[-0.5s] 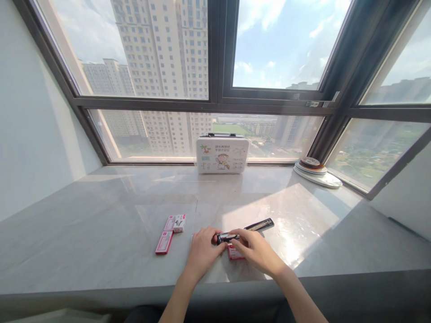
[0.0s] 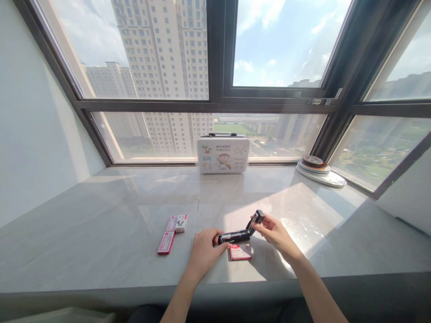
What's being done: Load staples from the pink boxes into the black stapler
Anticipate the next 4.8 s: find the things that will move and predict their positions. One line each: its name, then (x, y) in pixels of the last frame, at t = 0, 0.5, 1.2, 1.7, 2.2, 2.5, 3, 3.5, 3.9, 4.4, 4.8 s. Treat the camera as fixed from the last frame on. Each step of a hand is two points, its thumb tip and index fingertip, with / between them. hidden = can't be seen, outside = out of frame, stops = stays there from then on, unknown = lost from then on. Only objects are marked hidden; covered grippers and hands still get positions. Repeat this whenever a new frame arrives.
black stapler: (242, 234) (230, 232) (247, 240) (234, 240) stops
pink staple box: (240, 252) (240, 252) (221, 245) (225, 247) (228, 254) stops
pink staple box: (166, 242) (166, 242) (166, 242) (166, 242) (173, 248) (198, 249) (227, 248) stops
pink staple box: (172, 223) (172, 223) (172, 223) (172, 223) (172, 223) (172, 223) (172, 223) (172, 223) (174, 248) (227, 244) (227, 243)
left hand: (226, 244)/(225, 238) (221, 241)/(222, 233) (218, 259)/(221, 232) (226, 262)/(223, 228) (176, 245)/(174, 236) (198, 261)/(196, 239) (226, 263)/(229, 232) (171, 223)/(175, 215) (174, 257)/(172, 255) (230, 258)/(230, 234) (232, 264)/(232, 232)
right hand: (254, 223)/(253, 220) (236, 234)/(235, 232) (248, 235)/(242, 235) (236, 237)/(234, 232) (240, 237)/(240, 231) (239, 239)/(238, 232) stops

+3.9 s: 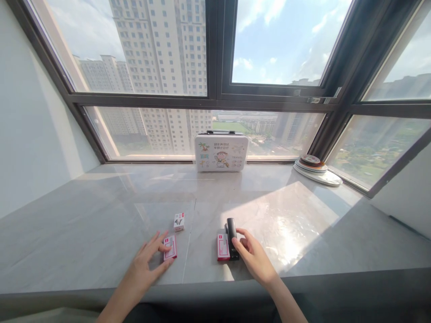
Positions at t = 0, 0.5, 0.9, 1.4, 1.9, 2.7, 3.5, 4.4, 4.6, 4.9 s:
black stapler: (232, 239) (232, 238) (232, 239) (231, 238) (231, 238) (266, 227) (294, 226) stops
pink staple box: (223, 246) (223, 246) (223, 246) (223, 246) (226, 258) hidden hidden hidden hidden hidden
pink staple box: (170, 248) (224, 243) (224, 243) (224, 242) (223, 243) (259, 233) (288, 231) stops
small white printed box: (179, 222) (179, 222) (179, 222) (179, 221) (210, 226) (251, 218) (277, 216) stops
left hand: (170, 257)/(167, 254) (227, 257)/(226, 233) (228, 263)/(229, 231) (185, 220)/(183, 222) (211, 220)/(206, 235) (255, 218)/(248, 240) (232, 211)/(231, 212) (218, 236)/(215, 219) stops
right hand: (236, 238)/(234, 233) (235, 239)/(233, 233) (235, 239)/(233, 233) (238, 244)/(244, 229) (228, 264)/(230, 235) (263, 249)/(262, 239) unknown

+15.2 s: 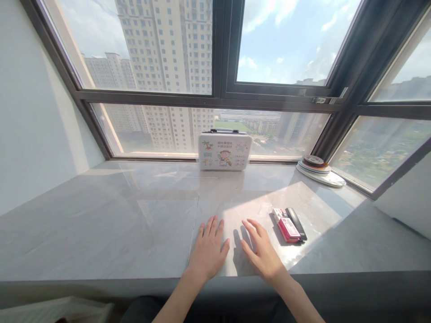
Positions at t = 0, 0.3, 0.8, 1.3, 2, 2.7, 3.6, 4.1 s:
black stapler: (296, 224) (296, 225) (249, 222) (246, 227) (251, 231) (249, 234) (222, 231) (243, 229)
pink staple box: hidden hidden hidden hidden (215, 229) (220, 229) (223, 252) (228, 248)
pink staple box: (290, 230) (289, 229) (240, 226) (218, 224) (200, 213) (184, 232) stops
small white printed box: (279, 214) (279, 214) (239, 211) (219, 210) (222, 207) stops
left hand: (227, 240)/(226, 221) (226, 240)/(226, 221) (226, 233)/(221, 219) (220, 228)/(214, 212) (203, 214)/(198, 208) (222, 231)/(221, 220) (225, 262)/(227, 238) (222, 258)/(225, 238)
right hand: (248, 237)/(245, 221) (294, 216)/(294, 214) (248, 217)/(247, 227) (246, 221)/(245, 230) (252, 227)/(249, 232) (246, 237)/(250, 228) (221, 230)/(219, 226) (272, 216)/(262, 216)

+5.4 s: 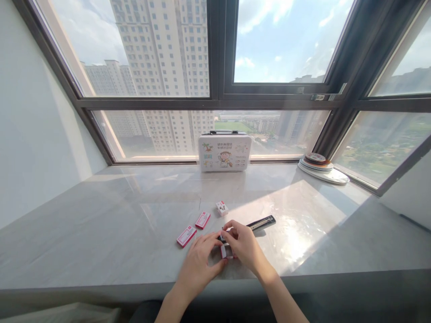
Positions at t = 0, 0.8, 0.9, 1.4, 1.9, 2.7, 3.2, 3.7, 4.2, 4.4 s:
black stapler: (246, 229) (246, 229) (246, 229) (245, 230) (229, 230) (229, 229) (229, 229) (237, 231) (239, 224) (239, 224)
pink staple box: (228, 251) (239, 248) (235, 248) (236, 247) (236, 247) (194, 242) (199, 239) hidden hidden hidden
pink staple box: (203, 220) (203, 220) (203, 220) (203, 220) (203, 220) (203, 220) (204, 219) (210, 215) hidden hidden
pink staple box: (187, 236) (187, 236) (187, 236) (187, 236) (187, 236) (190, 233) (197, 232) hidden hidden hidden
left hand: (223, 259)/(225, 246) (221, 245)/(217, 257) (224, 244)/(222, 256) (228, 244)/(229, 242) (230, 245)/(229, 245) (196, 245)/(190, 243) (204, 239)/(201, 213) (214, 232)/(214, 214) (226, 220)/(219, 206) (227, 220)/(221, 206)
right hand: (224, 232)/(224, 235) (252, 240)/(258, 253) (246, 241)/(252, 253) (265, 223)/(262, 218) (230, 234)/(231, 228) (230, 232)/(232, 227) (229, 232)/(232, 228) (231, 228)/(240, 229) (241, 212)/(245, 217) (239, 215)/(244, 218)

